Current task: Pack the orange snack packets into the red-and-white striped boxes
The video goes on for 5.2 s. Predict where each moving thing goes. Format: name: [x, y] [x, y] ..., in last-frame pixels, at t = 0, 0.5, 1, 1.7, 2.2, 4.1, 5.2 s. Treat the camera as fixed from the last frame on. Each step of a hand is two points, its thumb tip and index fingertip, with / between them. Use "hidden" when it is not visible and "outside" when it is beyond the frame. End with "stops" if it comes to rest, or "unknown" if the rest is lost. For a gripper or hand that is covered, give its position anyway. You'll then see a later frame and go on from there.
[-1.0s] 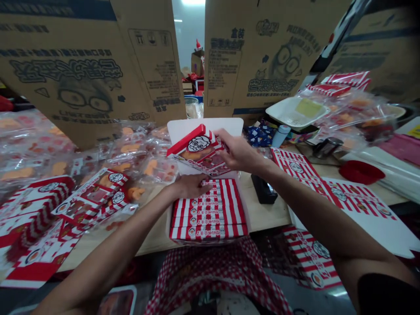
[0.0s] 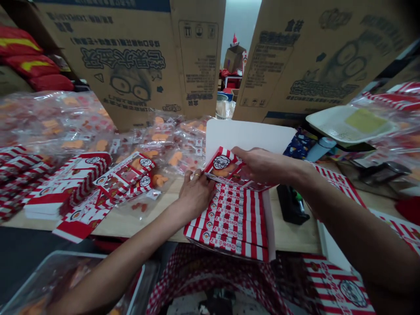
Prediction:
red-and-white striped snack packet: [235, 171] [235, 171] [235, 170] [241, 171] [248, 171] [252, 180] [253, 182]
red-and-white striped box with lid: [231, 214] [235, 212] [237, 208] [237, 207] [238, 208] [245, 216] [253, 216]
left hand: [215, 189]/[213, 186] [212, 189]/[209, 192] [210, 187]/[201, 169] [213, 181]/[215, 174] [214, 182]/[217, 176] [220, 186]/[221, 184] [213, 162]/[228, 168]
right hand: [247, 170]/[236, 164] [247, 169]/[232, 162] [245, 170]/[230, 160] [227, 171]/[218, 164] [237, 165]/[224, 165] [233, 176]/[229, 179] [253, 199]/[240, 172]

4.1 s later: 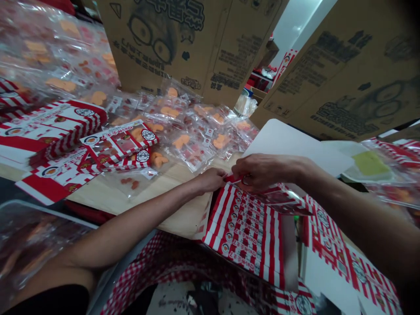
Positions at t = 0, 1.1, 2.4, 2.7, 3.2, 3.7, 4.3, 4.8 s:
red-and-white striped snack packet: [268, 192] [270, 196] [265, 197] [267, 196] [261, 199] [261, 193] [247, 175] [255, 172]
red-and-white striped box with lid: [249, 227] [262, 234] [258, 241] [258, 239] [258, 239] [255, 233] [239, 209] [235, 211]
left hand: [228, 188]/[230, 186] [232, 161]/[242, 172] [232, 229]/[235, 233] [235, 227]/[240, 227] [236, 228]/[241, 227] [227, 172]/[225, 168] [233, 167]/[226, 166] [245, 215]/[245, 198]
right hand: [249, 182]/[242, 185] [267, 215]/[262, 182] [248, 205]/[239, 199] [253, 210]/[245, 207] [238, 194]/[225, 180] [310, 200]/[296, 190] [266, 181]/[257, 175] [262, 200]/[248, 195]

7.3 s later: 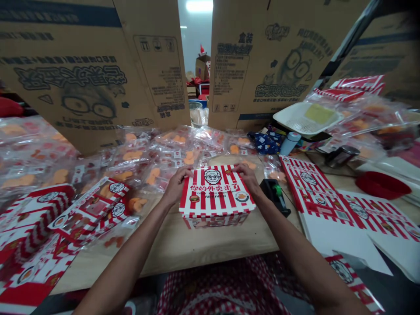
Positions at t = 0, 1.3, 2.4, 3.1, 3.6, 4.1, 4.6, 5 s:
red-and-white striped box with lid: [215, 194] [210, 183] [211, 197] [209, 195] [209, 195] [210, 194] [209, 194] [211, 191]
left hand: [192, 181]/[193, 176] [204, 210]/[213, 196] [196, 214]/[207, 203] [194, 217]/[203, 201] [193, 217]/[203, 202] [192, 212]/[201, 201] [193, 221]/[199, 206] [209, 214]/[217, 205]
right hand: [236, 177]/[231, 171] [215, 205]/[216, 183] [238, 209]/[225, 196] [240, 209]/[227, 197] [240, 208]/[225, 199] stops

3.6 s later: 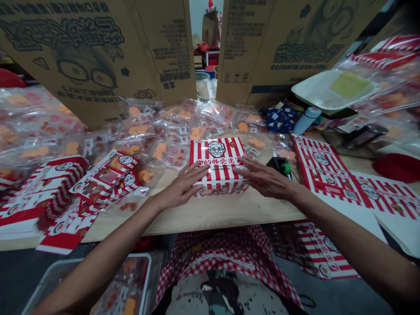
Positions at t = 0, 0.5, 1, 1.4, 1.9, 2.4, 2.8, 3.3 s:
left hand: [200, 186]/[211, 171] [199, 182]/[209, 171] [200, 190]/[207, 175] [217, 185]/[226, 176] [221, 180]/[234, 172] [225, 178]/[227, 176] [221, 179]/[227, 176] [220, 181]/[225, 181]
right hand: [249, 180]/[235, 170] [249, 179]/[236, 169] [249, 179]/[235, 169] [247, 179]/[233, 167] [295, 180]/[293, 181] [294, 174]/[296, 175] [292, 187]/[297, 191] [240, 184]/[236, 170]

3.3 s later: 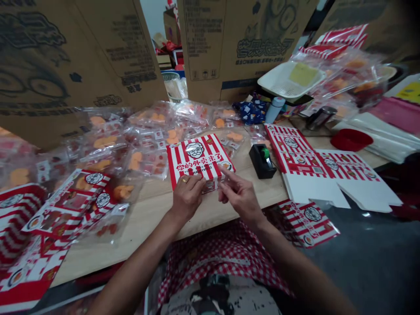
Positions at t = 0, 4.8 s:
left hand: [202, 184]/[207, 182] [287, 200]/[288, 186]

